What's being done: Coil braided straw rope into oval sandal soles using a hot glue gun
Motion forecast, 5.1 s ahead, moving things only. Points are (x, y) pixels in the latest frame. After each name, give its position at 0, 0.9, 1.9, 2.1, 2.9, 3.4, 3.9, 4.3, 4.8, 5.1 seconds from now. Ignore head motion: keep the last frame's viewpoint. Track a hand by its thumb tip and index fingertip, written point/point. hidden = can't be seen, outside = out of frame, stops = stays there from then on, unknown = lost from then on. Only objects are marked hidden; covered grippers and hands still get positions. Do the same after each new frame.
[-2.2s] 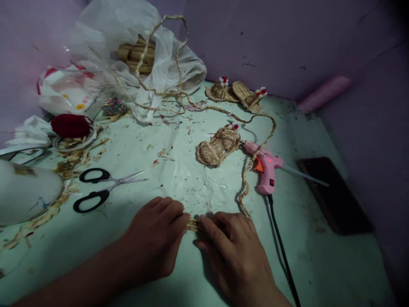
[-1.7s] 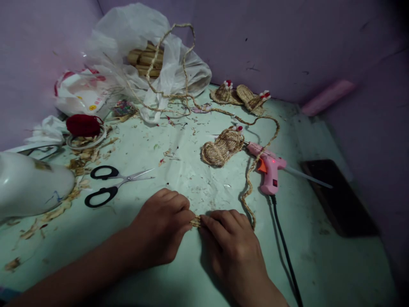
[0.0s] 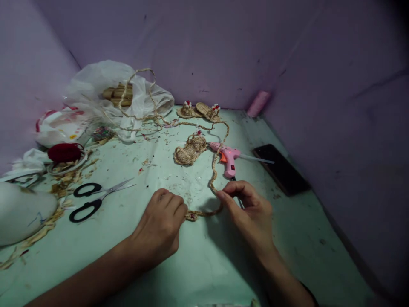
braided straw rope with coiled end: (191, 216) (176, 218) (176, 222) (176, 222) (176, 219) (178, 218) (181, 214) (179, 214) (177, 220) (179, 216)
left hand: (180, 216)/(186, 216) (166, 219)/(174, 212) (175, 230)/(172, 236) (175, 227)/(171, 234) (178, 216)/(173, 223) (179, 217)/(176, 219) (176, 213)/(178, 214) (176, 214)/(177, 206) (172, 218)/(180, 221) (168, 223)/(178, 217)
right hand: (221, 191)/(223, 195) (187, 224)/(189, 212) (180, 227)/(175, 218) (179, 231)/(177, 214) (183, 222)/(180, 208) (189, 215)/(186, 219) (199, 206)/(198, 210) (222, 192)/(227, 211) (193, 216)/(192, 198) (196, 214)/(191, 218)

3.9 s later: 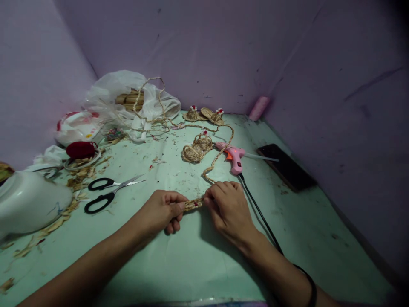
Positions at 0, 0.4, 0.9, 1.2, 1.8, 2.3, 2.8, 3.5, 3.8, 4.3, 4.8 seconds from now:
braided straw rope with coiled end: (192, 206) (190, 207) (189, 210) (190, 208) (191, 218) (196, 217) (195, 216) (190, 217) (189, 217) (189, 216) (179, 217)
left hand: (187, 205)/(188, 207) (187, 206)/(187, 200) (183, 209)/(191, 212) (180, 214)/(189, 208) (176, 218)/(180, 227) (183, 215)/(184, 225) (183, 215)/(184, 226) (181, 218)/(181, 225) (181, 221)/(187, 221) (185, 220)/(180, 230) (174, 219)/(179, 217)
right hand: (209, 197)/(208, 202) (232, 182)/(237, 201) (205, 206)/(203, 188) (207, 207)/(202, 210) (203, 219)/(201, 223) (225, 197)/(230, 215) (223, 201)/(222, 207) (201, 221)/(195, 218) (201, 220)/(194, 224) (200, 220)/(196, 226) (193, 221)/(186, 218)

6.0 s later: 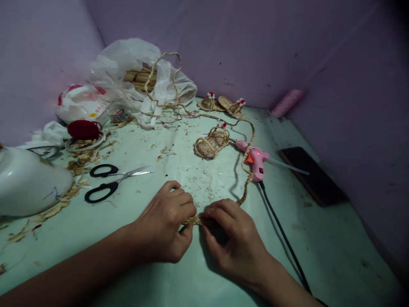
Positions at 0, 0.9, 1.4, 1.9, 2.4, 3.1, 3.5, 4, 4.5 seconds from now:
braided straw rope with coiled end: (193, 221) (202, 220) (193, 218) (191, 218) (194, 218) (210, 221) (214, 211) (208, 206) (204, 203)
left hand: (188, 223)/(190, 226) (198, 223)/(200, 228) (191, 222)/(198, 222) (184, 217)/(190, 224) (185, 213)/(191, 220) (201, 222)/(206, 223) (201, 211)/(206, 214) (194, 205)/(202, 205) (191, 202)/(198, 202)
right hand: (207, 228)/(201, 221) (210, 225)/(202, 226) (209, 227)/(201, 221) (203, 225)/(198, 223) (206, 225)/(201, 214) (221, 228)/(218, 219) (239, 209)/(236, 196) (256, 197)/(259, 206) (271, 186)/(270, 178)

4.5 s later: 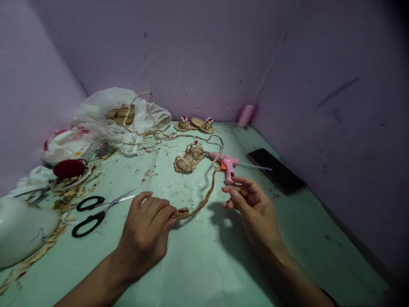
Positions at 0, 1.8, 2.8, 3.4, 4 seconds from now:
braided straw rope with coiled end: (182, 213) (163, 202) (175, 203) (179, 203) (169, 198)
left hand: (171, 215)/(176, 213) (156, 205)/(160, 205) (167, 207)/(171, 206) (170, 207)/(175, 209) (162, 202)/(163, 203)

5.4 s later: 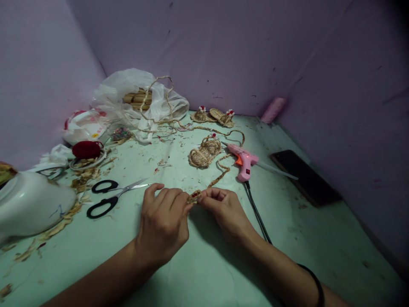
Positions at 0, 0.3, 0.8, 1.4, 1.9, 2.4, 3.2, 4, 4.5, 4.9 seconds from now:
braided straw rope with coiled end: (195, 198) (184, 194) (180, 200) (182, 201) (182, 202) (182, 201) (182, 199) (183, 201) stops
pink hot glue gun: (245, 161) (245, 161) (243, 160) (259, 185) (234, 206) (231, 205) (235, 202) (237, 201) stops
left hand: (185, 201)/(188, 201) (178, 197)/(180, 200) (173, 203)/(175, 209) (173, 205)/(175, 209) (176, 204)/(177, 208) (176, 203)/(176, 207) (172, 202)/(176, 205) (168, 202)/(178, 202) stops
right hand: (201, 200)/(203, 201) (255, 167)/(255, 178) (237, 169)/(246, 177) (256, 204)/(245, 200) (234, 224)/(228, 220) (232, 223)/(230, 227) (234, 218)/(232, 221) stops

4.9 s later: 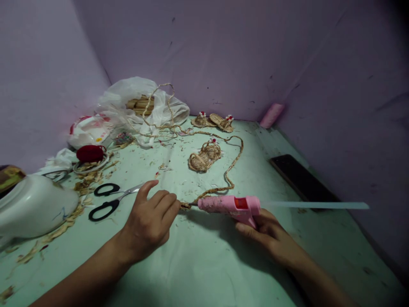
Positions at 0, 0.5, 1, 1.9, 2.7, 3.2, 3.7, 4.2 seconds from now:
braided straw rope with coiled end: (185, 206) (187, 213) (186, 216) (187, 218) stops
pink hot glue gun: (236, 207) (264, 144) (241, 143) stops
left hand: (169, 208)/(180, 207) (175, 216)/(183, 217) (175, 217)/(181, 222) (176, 220)/(182, 223) (176, 220)/(183, 224) (177, 217)/(185, 223) (178, 216)/(187, 221) (181, 213)/(187, 222)
right hand: (235, 224)/(232, 223) (260, 145)/(259, 152) (231, 158)/(230, 152) (204, 219)/(202, 223) (203, 213)/(199, 217) (200, 206)/(203, 209) (204, 210)/(194, 213) (196, 225)/(192, 216)

